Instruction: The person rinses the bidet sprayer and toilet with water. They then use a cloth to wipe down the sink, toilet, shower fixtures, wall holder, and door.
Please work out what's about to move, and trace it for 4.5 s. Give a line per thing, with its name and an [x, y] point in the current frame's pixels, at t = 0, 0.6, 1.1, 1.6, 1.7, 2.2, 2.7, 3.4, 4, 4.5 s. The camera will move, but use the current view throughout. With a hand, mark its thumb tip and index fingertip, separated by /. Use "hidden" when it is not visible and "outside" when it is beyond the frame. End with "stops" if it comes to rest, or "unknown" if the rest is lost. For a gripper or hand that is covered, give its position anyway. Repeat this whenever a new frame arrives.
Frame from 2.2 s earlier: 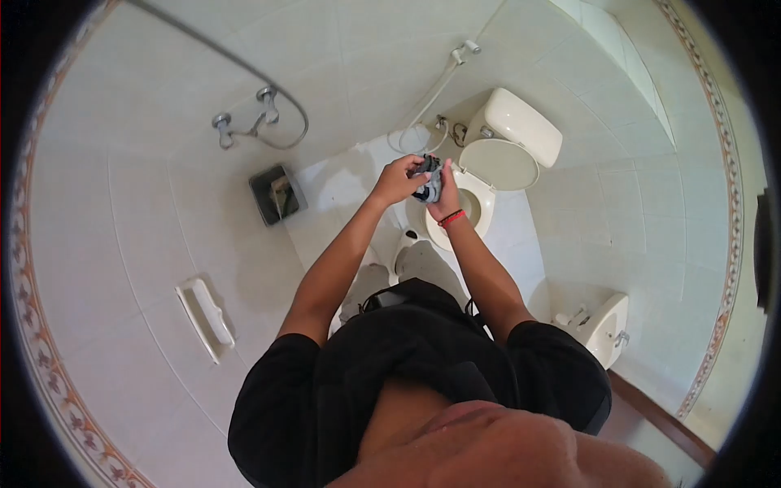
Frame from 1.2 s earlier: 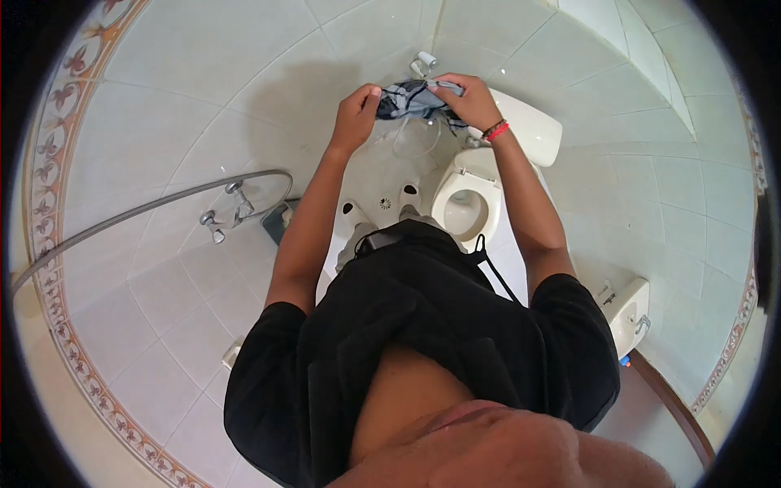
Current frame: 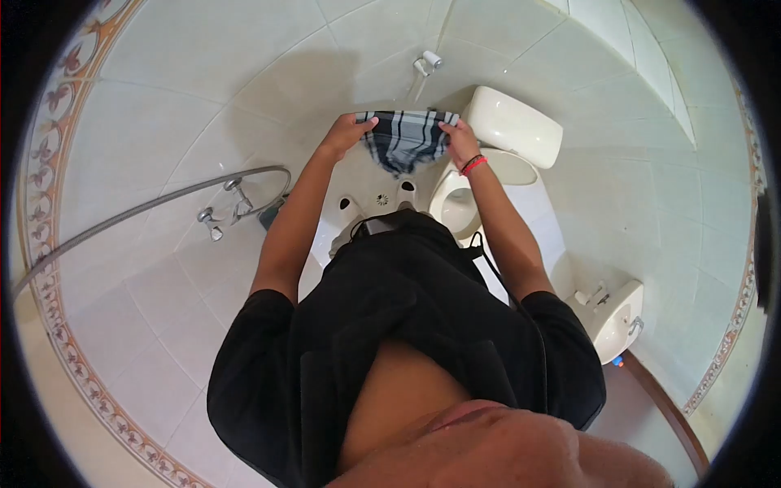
black and gray plaid cloth: [406, 139] [407, 137] [450, 62] [447, 61] [449, 65] [458, 78] [448, 79] [421, 142] [237, 209] [284, 216]
left hand: [378, 123]/[376, 123] [397, 104]/[385, 95] [428, 64]/[431, 52] [429, 61]/[432, 52] [423, 62]/[426, 54] [422, 68]/[427, 59] [424, 62]/[427, 55] [415, 76]/[420, 59] [227, 224]/[221, 219] [232, 224]/[228, 215]
right hand: [437, 122]/[436, 119] [413, 140]/[408, 133] [443, 65]/[439, 67] [437, 64]/[436, 64] [439, 67]/[437, 68] [445, 88]/[444, 87] [432, 79]/[431, 81] [434, 123]/[426, 123] [234, 199]/[235, 195] [290, 215]/[291, 211]

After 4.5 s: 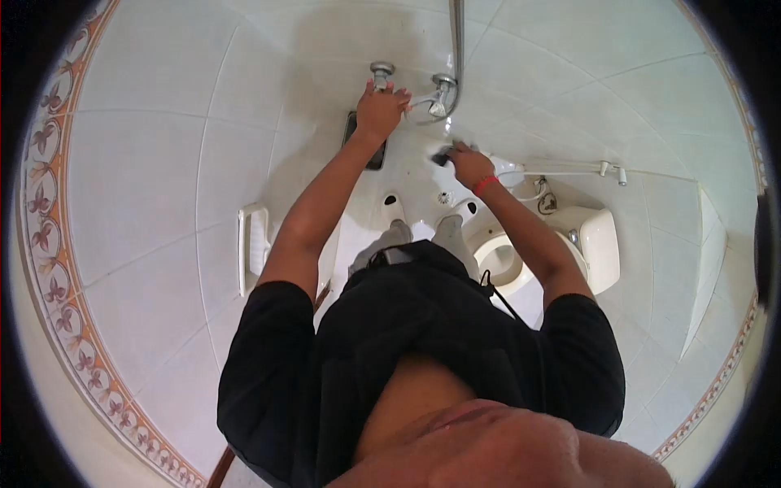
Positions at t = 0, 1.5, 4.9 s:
black and gray plaid cloth: [444, 155] [410, 116] hidden
left hand: [405, 111]/[407, 99] [338, 118]/[341, 109] unknown
right hand: [453, 160]/[452, 157] [392, 129]/[387, 122] unknown

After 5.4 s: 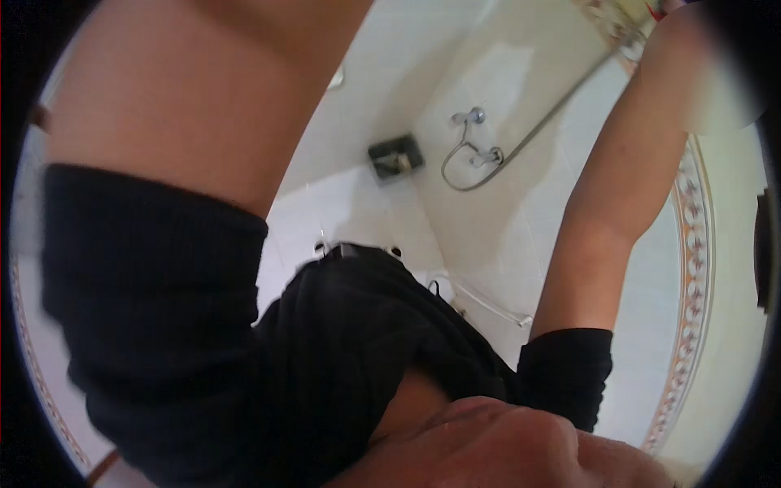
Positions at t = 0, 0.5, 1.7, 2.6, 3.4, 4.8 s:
black and gray plaid cloth: hidden [384, 77] [295, 101] [309, 99] [289, 93] [307, 84]

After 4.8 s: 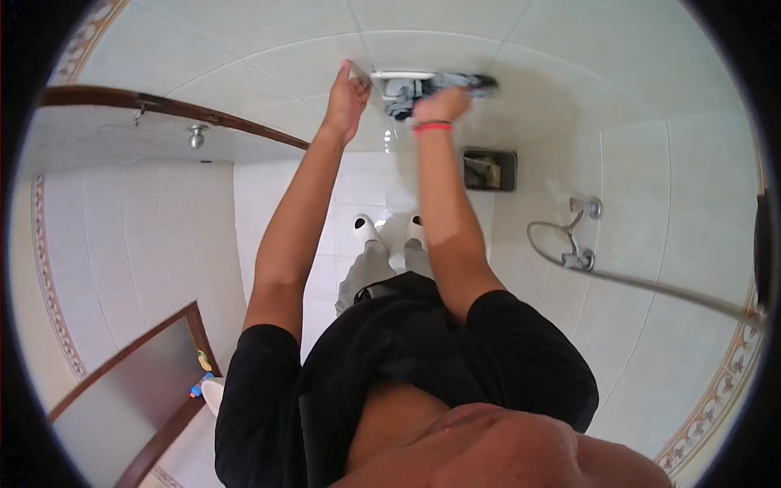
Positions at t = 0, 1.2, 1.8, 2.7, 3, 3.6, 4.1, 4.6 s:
black and gray plaid cloth: [430, 90] [400, 112] [434, 107] [355, 133] [253, 202] [213, 184] [192, 151] [218, 137]
right hand: [461, 74]/[439, 65] [406, 109]/[405, 93] [395, 113]/[394, 100] [379, 125]/[370, 118] [248, 179]/[242, 185] [221, 141]/[222, 146] [204, 138]/[217, 123] [241, 122]/[247, 133]

